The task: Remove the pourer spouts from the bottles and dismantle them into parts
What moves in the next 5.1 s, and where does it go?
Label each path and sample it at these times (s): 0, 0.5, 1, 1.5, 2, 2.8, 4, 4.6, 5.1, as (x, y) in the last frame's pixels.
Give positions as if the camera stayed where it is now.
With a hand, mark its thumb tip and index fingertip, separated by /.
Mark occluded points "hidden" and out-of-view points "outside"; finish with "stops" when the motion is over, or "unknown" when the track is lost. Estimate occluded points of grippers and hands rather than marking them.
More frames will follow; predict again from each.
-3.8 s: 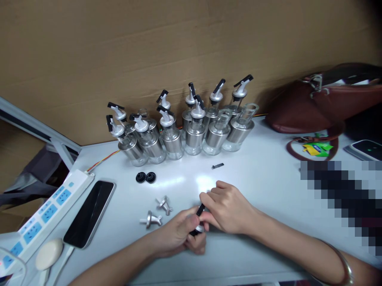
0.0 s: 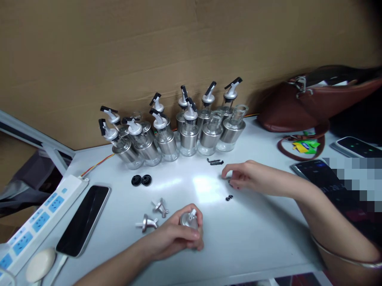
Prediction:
silver pourer spout body: (189, 219) (189, 219) (189, 215) (195, 243) (202, 220) (199, 222) (226, 233) (233, 245) (211, 227)
small black spout cap: (229, 180) (235, 195) (232, 197) hidden hidden hidden hidden (232, 200) (232, 200)
black rubber stopper: hidden hidden (191, 232) (192, 265) (197, 229) (195, 238) (224, 252) (230, 266) (151, 173)
left hand: (203, 240)/(199, 225) (201, 240)/(199, 225) (195, 214)/(196, 228) (186, 238)/(188, 259) (194, 204)/(196, 233) (197, 217)/(199, 225) (220, 221)/(209, 233) (220, 247)/(201, 243) (153, 172)/(146, 174)
right hand: (230, 181)/(229, 185) (241, 199)/(238, 197) (231, 205)/(229, 193) (201, 250)/(198, 232) (205, 221)/(213, 220) (201, 222)/(206, 224) (236, 230)/(238, 241) (231, 223)/(263, 254) (215, 231)/(219, 236)

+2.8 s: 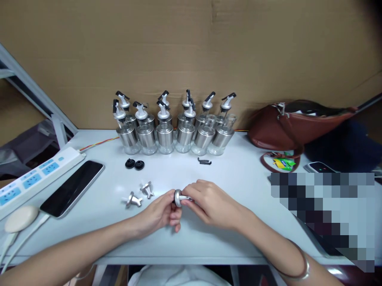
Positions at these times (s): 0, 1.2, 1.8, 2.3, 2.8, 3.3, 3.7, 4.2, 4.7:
silver pourer spout body: (180, 198) (199, 192) (201, 196) (189, 195) (180, 196) (169, 206) (158, 200) (152, 199) (147, 201)
black rubber stopper: (174, 199) (191, 193) (193, 197) (146, 155) (146, 157) stops
left hand: (179, 191)/(179, 204) (196, 188)/(186, 199) (192, 200)/(177, 205) (148, 156)/(141, 157) (145, 162)/(143, 154) (145, 158)/(143, 158) (144, 158)/(142, 156) (143, 160)/(145, 158) (138, 215)/(154, 199)
right hand: (181, 200)/(185, 204) (207, 191)/(208, 208) (204, 186)/(224, 216) (191, 199)/(194, 210) (183, 208)/(184, 204) (176, 226)/(168, 206) (169, 234)/(157, 208) (167, 223)/(153, 208) (165, 225)/(149, 212)

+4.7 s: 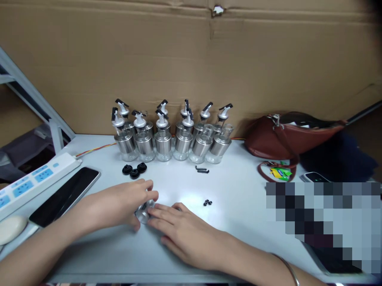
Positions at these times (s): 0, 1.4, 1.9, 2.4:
left hand: (133, 228)/(150, 210) (184, 255)/(191, 255) unknown
right hand: (161, 239)/(145, 224) (183, 255)/(170, 250) (214, 132)/(215, 119) (184, 126)/(187, 120)

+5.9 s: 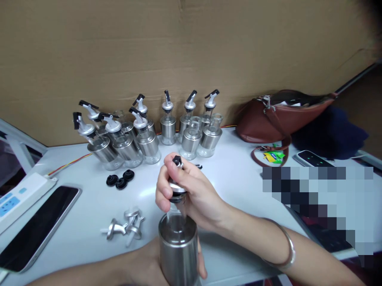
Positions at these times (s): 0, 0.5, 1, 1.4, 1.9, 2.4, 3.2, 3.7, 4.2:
glass bottle with steel sleeve: (178, 248) (179, 247) (179, 246) (180, 202) (176, 157) (173, 148) (171, 142) stops
silver pourer spout body: (178, 181) (203, 155) (193, 202) (209, 166) (189, 149) (186, 146) (185, 159) (180, 216) (177, 230)
black spout lever: (178, 162) (182, 183) (186, 201) (201, 163) (185, 146) (183, 142) (181, 155) (181, 205) (176, 219)
black rubber stopper: (177, 196) (204, 164) hidden hidden hidden hidden hidden hidden hidden
right hand: (166, 160)/(172, 172) (186, 137)/(192, 149) (178, 228)/(178, 219) (177, 180)/(182, 174) (181, 147)/(174, 142) (185, 148)/(172, 127) (168, 156)/(168, 152) (178, 221)/(178, 208) (174, 234)/(178, 214)

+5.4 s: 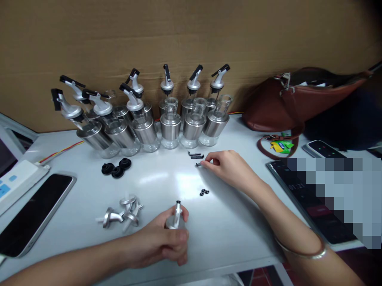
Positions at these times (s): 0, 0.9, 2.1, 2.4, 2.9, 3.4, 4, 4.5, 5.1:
silver pourer spout body: (175, 219) (177, 231) (179, 220) (179, 220) (179, 221) (176, 224) (171, 236) (171, 234) (216, 178)
small black spout cap: (178, 202) hidden (206, 191) (202, 188) stops
black rubber stopper: hidden hidden (178, 231) (178, 232) (178, 232) (171, 233) (161, 233) (159, 235) (107, 173)
left hand: (189, 239)/(186, 225) (195, 262)/(184, 235) (184, 220)/(186, 221) (184, 221)/(186, 221) (184, 222)/(187, 221) (194, 258)/(179, 241) (174, 269)/(173, 262) (155, 246)/(160, 259) (100, 181)/(101, 172)
right hand: (203, 162)/(205, 167) (173, 211)/(190, 226) (211, 199)/(209, 193) (205, 199)/(200, 192) (205, 194)/(198, 190) (175, 237)/(181, 225) (173, 240)/(180, 230) (175, 241)/(182, 228) (231, 177)/(221, 179)

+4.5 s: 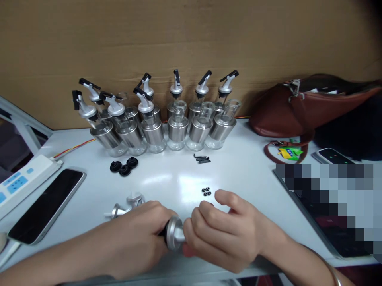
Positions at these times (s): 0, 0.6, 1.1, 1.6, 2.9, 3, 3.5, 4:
silver pourer spout body: (175, 234) (221, 181) (189, 188) (149, 214) stops
black rubber stopper: (165, 232) (116, 171) (117, 159) (117, 158) (120, 160) (120, 161) hidden hidden
steel-sleeved glass bottle with pourer: (153, 133) (153, 133) (153, 133) (153, 133) (153, 133) (153, 133) (151, 133) (163, 164)
left hand: (161, 243)/(167, 255) (109, 177)/(111, 169) (114, 158)/(118, 151) (125, 164)/(123, 152) (127, 169)/(130, 156) (127, 169)/(129, 155) (126, 172)/(135, 167) (131, 174)/(139, 165)
right hand: (182, 238)/(188, 227) (238, 180)/(227, 181) (194, 196)/(192, 192) (154, 216)/(149, 206) (156, 215)/(150, 214) (154, 195)/(147, 187) (133, 109)/(139, 90) (151, 146)/(149, 134)

